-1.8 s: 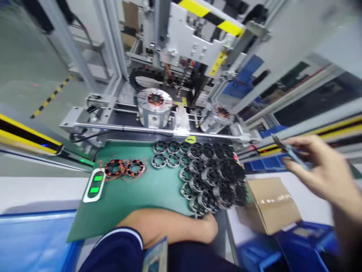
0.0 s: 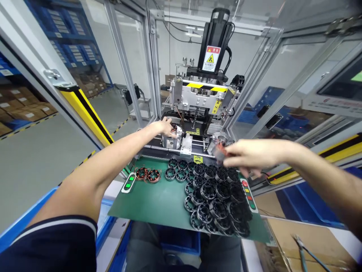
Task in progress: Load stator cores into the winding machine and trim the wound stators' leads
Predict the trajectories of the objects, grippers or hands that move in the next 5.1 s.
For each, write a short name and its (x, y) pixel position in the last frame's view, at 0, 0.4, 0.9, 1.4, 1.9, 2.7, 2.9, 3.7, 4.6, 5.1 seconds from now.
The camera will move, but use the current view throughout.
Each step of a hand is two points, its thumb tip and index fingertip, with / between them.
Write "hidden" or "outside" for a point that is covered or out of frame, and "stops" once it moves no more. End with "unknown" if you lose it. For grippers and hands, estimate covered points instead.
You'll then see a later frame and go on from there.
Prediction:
copper-wound stator: (173, 131) (172, 130) (143, 179) (136, 191) stops
copper-wound stator: (221, 153) (175, 253) (170, 223) (151, 192) stops
bare stator core: (181, 175) (181, 175) (181, 175) (181, 176) (180, 176) (197, 250) (195, 250) (224, 141) (225, 136) (224, 137)
bare stator core: (170, 174) (170, 174) (170, 174) (170, 174) (170, 177) (161, 254) (165, 232) (171, 200) stops
left hand: (179, 138)/(172, 132) (178, 135)/(174, 131) (147, 184)/(142, 189) (140, 201)/(139, 192) (172, 186)/(171, 175) outside/(173, 246) outside/(187, 243) (172, 207)/(167, 201) stops
right hand: (222, 163)/(225, 166) outside (172, 240)/(174, 235) (168, 191)/(171, 180) (177, 185)/(182, 180) (192, 246)/(191, 224) (190, 239)/(188, 226) (226, 152)/(228, 135) (225, 146)/(222, 134) (226, 147)/(222, 135)

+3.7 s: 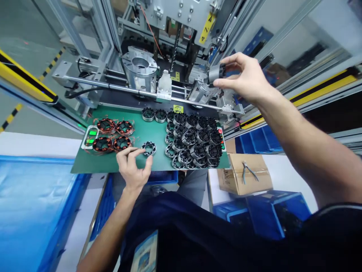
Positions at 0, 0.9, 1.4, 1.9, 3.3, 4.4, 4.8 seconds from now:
bare stator core: (216, 73) (212, 78) (212, 77) (194, 75) hidden (209, 85) (209, 85)
bare stator core: (149, 149) (149, 149) (149, 149) (149, 150) (150, 193) (148, 56) (143, 55)
left hand: (151, 155)/(144, 150) (149, 153)/(146, 152) (149, 154)/(147, 153) (149, 153)/(146, 152) (116, 266)/(152, 194) (157, 155)/(155, 155) (158, 155)/(155, 155)
right hand: (216, 90)/(220, 67) (209, 91)/(207, 76) (211, 91)/(208, 76) (187, 66)/(189, 73) (151, 231)/(104, 228) (138, 72)/(139, 52) (138, 71)/(136, 55)

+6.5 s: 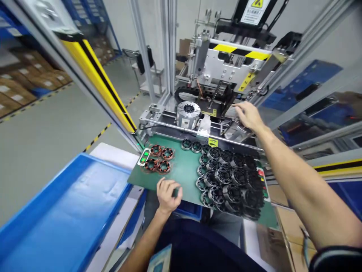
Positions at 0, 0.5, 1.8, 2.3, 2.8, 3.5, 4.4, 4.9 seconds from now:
copper-wound stator: (150, 164) (150, 164) (174, 270) (178, 265) (183, 261) outside (175, 259) (182, 259)
left hand: (175, 186)/(175, 187) (156, 172)/(146, 161) outside/(183, 255) unknown
right hand: (234, 107)/(230, 110) (275, 210)/(270, 187) outside/(190, 257) outside outside outside outside outside

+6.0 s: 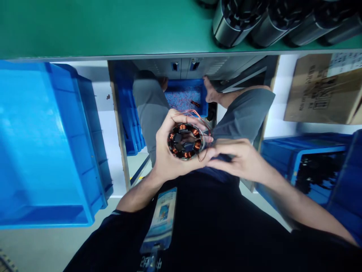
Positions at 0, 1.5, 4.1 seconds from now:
copper-wound stator: (185, 141) (193, 151) (217, 166)
left hand: (220, 165)/(201, 128) (221, 152)/(212, 123) (223, 169)/(232, 154)
right hand: (208, 164)/(206, 158) (243, 141)/(239, 133) (283, 210)/(254, 157)

